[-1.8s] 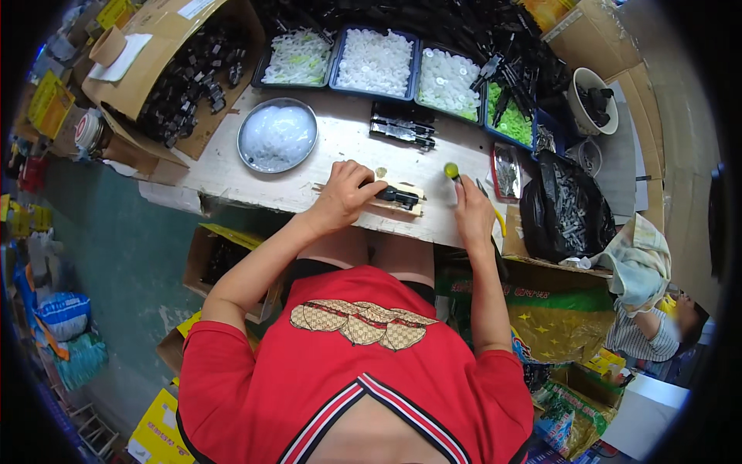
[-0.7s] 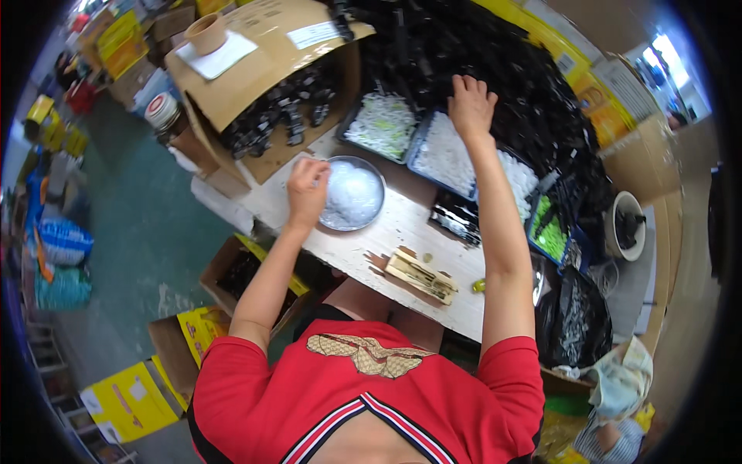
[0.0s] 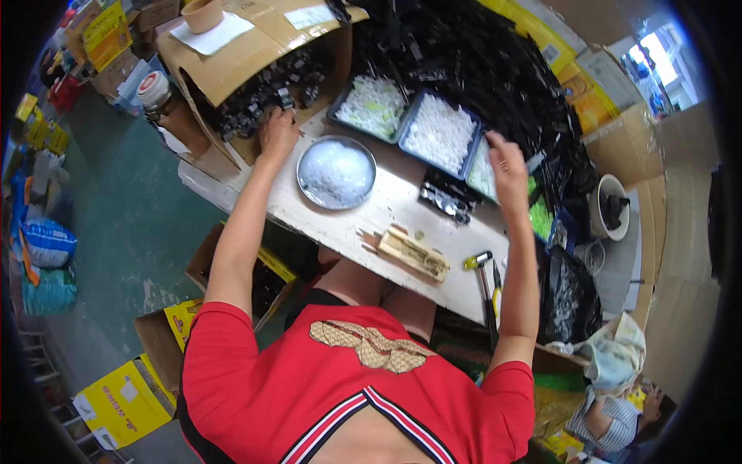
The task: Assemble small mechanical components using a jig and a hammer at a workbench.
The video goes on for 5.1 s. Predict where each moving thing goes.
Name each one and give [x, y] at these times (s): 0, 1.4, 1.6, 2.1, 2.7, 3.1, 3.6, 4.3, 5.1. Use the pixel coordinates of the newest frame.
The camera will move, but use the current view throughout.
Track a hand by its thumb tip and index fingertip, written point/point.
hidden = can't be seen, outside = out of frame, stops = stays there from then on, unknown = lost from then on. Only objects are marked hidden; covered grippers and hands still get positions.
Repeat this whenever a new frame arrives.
small white plastic gear: hidden hidden hidden hidden hidden hidden hidden [443, 149] [424, 247]
left hand: [293, 126]/[291, 117] [390, 244]/[399, 233] [389, 229]/[389, 220] [390, 235]/[386, 233] [379, 115]/[380, 108] [361, 100]/[363, 97] [404, 120]/[407, 117] [445, 146]/[450, 140] [421, 252]/[428, 239]
right hand: [490, 153]/[489, 139] [417, 245]/[415, 238] [415, 244]/[413, 238] [420, 247]/[417, 243] [491, 269]/[490, 267] [508, 275]/[506, 272] [520, 274]/[519, 272] [517, 240]/[516, 239] [439, 246]/[436, 241]

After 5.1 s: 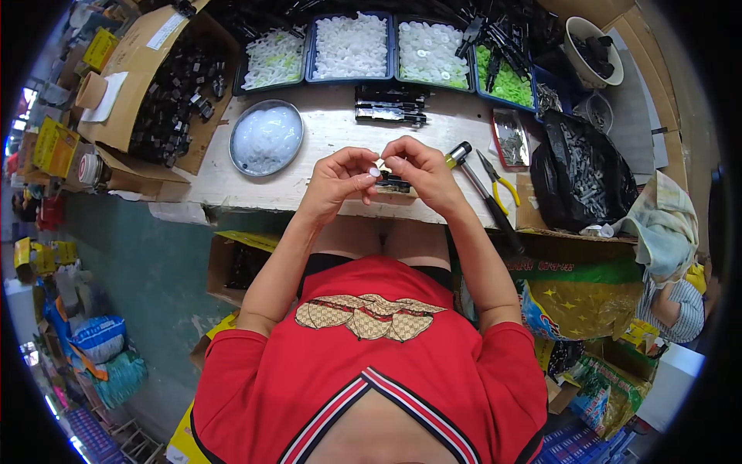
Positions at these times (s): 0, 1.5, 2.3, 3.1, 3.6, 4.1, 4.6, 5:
small white plastic gear: [374, 171] [356, 169] hidden hidden hidden hidden hidden hidden
small white plastic gear: hidden hidden hidden hidden [412, 63] [402, 164] [394, 178] [383, 174]
thin metal axle pin: hidden hidden hidden hidden hidden [452, 154] [394, 170] [383, 169]
left hand: [372, 177]/[376, 160] [351, 174]/[353, 163] [356, 179]/[352, 171] [401, 71]/[403, 67] [410, 54]/[411, 51] [398, 164]/[399, 158] [386, 184]/[388, 178] [375, 177]/[380, 173]
right hand: [387, 162]/[384, 159] [368, 174]/[366, 170] [481, 159]/[482, 156] [515, 148]/[518, 144] [519, 146]/[517, 143] [457, 148]/[452, 144] [398, 164]/[394, 167] [388, 168]/[385, 161]

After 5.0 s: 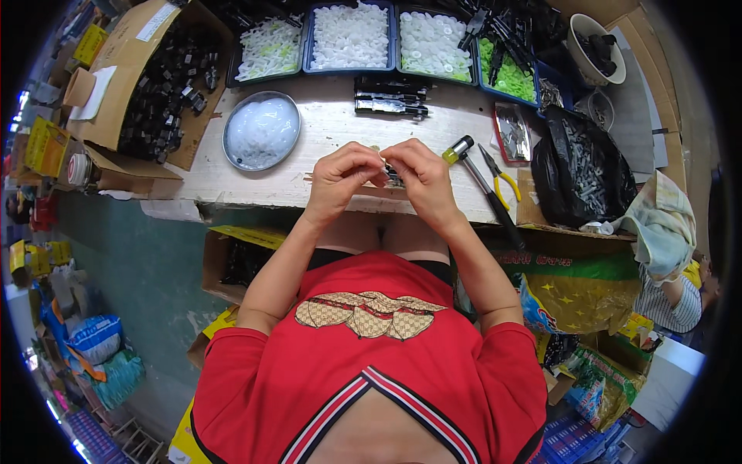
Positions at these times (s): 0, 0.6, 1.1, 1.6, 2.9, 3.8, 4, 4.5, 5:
small white plastic gear: [385, 168] [370, 172] hidden hidden hidden hidden hidden hidden hidden
small pale green gear: hidden hidden hidden hidden [409, 135] [387, 163] [386, 164] [380, 159] [375, 157]
left hand: [377, 171]/[382, 167] [358, 182]/[362, 162] [365, 183]/[368, 165] [454, 109]/[449, 102] [399, 134]/[407, 125] [380, 167]/[381, 160] [377, 167]/[379, 161] [371, 164]/[375, 157] [365, 160]/[366, 151]
right hand: [391, 162]/[387, 155] [380, 179]/[377, 174] [388, 178]/[385, 170] [488, 156]/[488, 152] [517, 138]/[518, 135] [403, 148]/[398, 147] [393, 155]/[388, 155] [386, 161]/[384, 153] [389, 165]/[389, 160]

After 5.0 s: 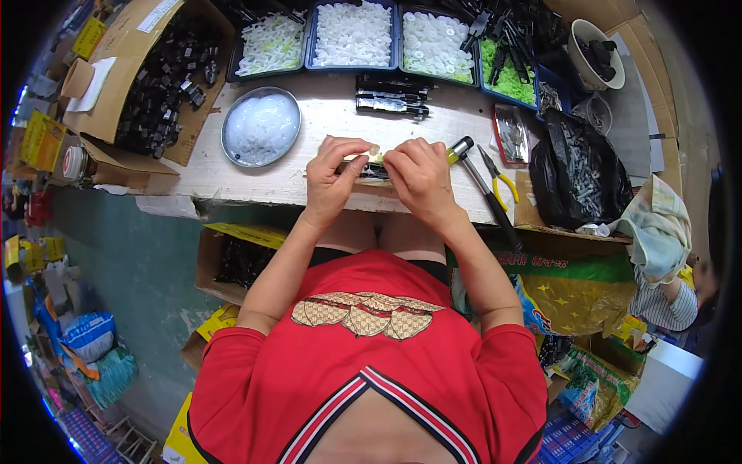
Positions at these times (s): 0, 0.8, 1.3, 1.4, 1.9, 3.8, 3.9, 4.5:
slim white plastic plunger: hidden hidden hidden hidden [277, 64] [265, 141] [266, 141] [322, 149]
small gray plastic cylinder: hidden hidden hidden hidden hidden [593, 180] [593, 179] [401, 154]
left hand: [365, 159]/[367, 149] [367, 177]/[367, 171] [371, 175]/[372, 162] [371, 177]/[374, 165] [284, 71]/[281, 59] [270, 145]/[269, 139] [271, 144]/[270, 138] [309, 147]/[314, 140]
right hand: [389, 164]/[390, 159] [379, 175]/[376, 171] [497, 143]/[498, 137] [567, 150]/[568, 146] [574, 189]/[580, 179] [585, 177]/[589, 171] [587, 176]/[592, 169] [416, 166]/[412, 149]

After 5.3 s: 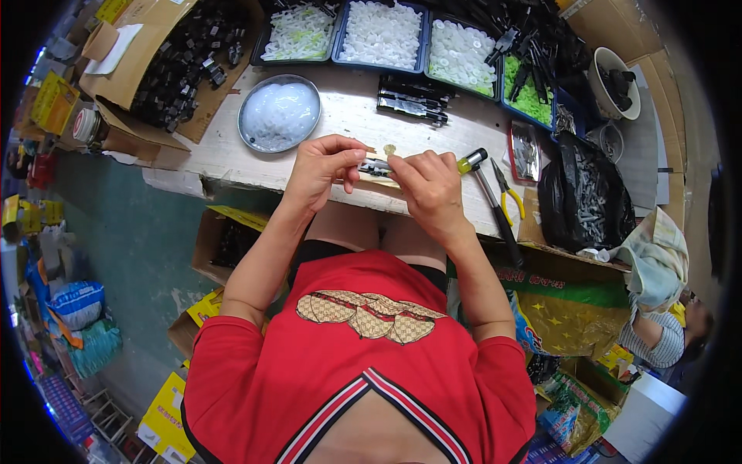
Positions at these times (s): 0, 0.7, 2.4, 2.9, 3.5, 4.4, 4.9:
slim white plastic plunger: [366, 162] [395, 171] [391, 172] [390, 173] hidden hidden hidden
small gray plastic cylinder: [381, 166] [418, 178] [409, 175] stops
black plastic housing cover: hidden hidden hidden hidden hidden [533, 73] [424, 167]
left hand: [362, 152]/[367, 148] [386, 174]/[387, 158] [388, 177]/[386, 166] [386, 178]/[384, 174] [384, 178]/[382, 175] [382, 176]/[379, 172] [419, 210]/[415, 196]
right hand: [398, 175]/[394, 163] [430, 182]/[429, 181] [420, 177]/[423, 177] [418, 179]/[427, 181] [416, 179]/[425, 178] [536, 83]/[541, 77] [426, 160]/[437, 139]

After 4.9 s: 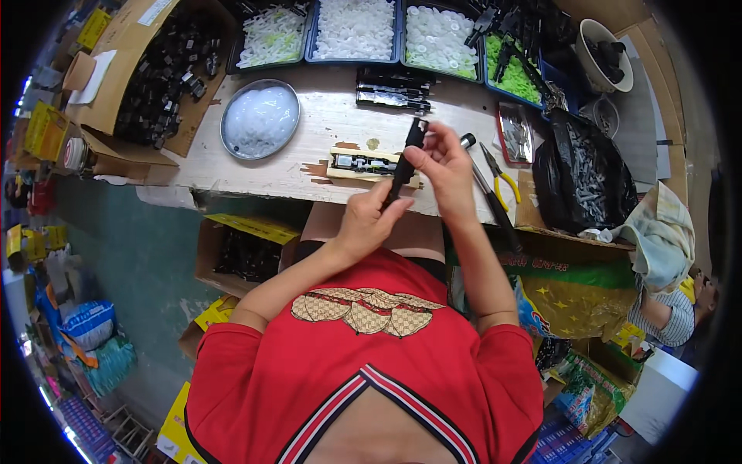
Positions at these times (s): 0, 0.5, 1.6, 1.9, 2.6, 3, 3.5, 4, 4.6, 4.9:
hammer with yellow tip and black handle: [486, 188] [486, 188] [452, 202] [460, 204] [455, 196] [437, 178] [423, 164] [409, 161] [465, 191] [457, 197]
black plastic housing cover: [408, 158] [366, 161] [378, 166] [381, 166] [377, 164] [377, 164] [368, 162] [368, 163] [380, 166] [380, 167]
left hand: [407, 202]/[402, 187] [340, 179]/[332, 152] [337, 171]/[375, 165] [340, 170]/[374, 166] [345, 161]/[370, 147] [343, 167]/[365, 126] [378, 203]/[390, 184] [379, 208]/[389, 189] [362, 181]/[371, 167] [362, 183]/[373, 169]
right hand: [408, 150]/[418, 127] [372, 171]/[362, 147] [424, 185]/[423, 166] [421, 176]/[428, 161] [415, 178]/[422, 170] [401, 142]/[402, 135] [381, 149]/[383, 143] [359, 144]/[370, 141] [429, 165]/[431, 158] [415, 176]/[420, 164]

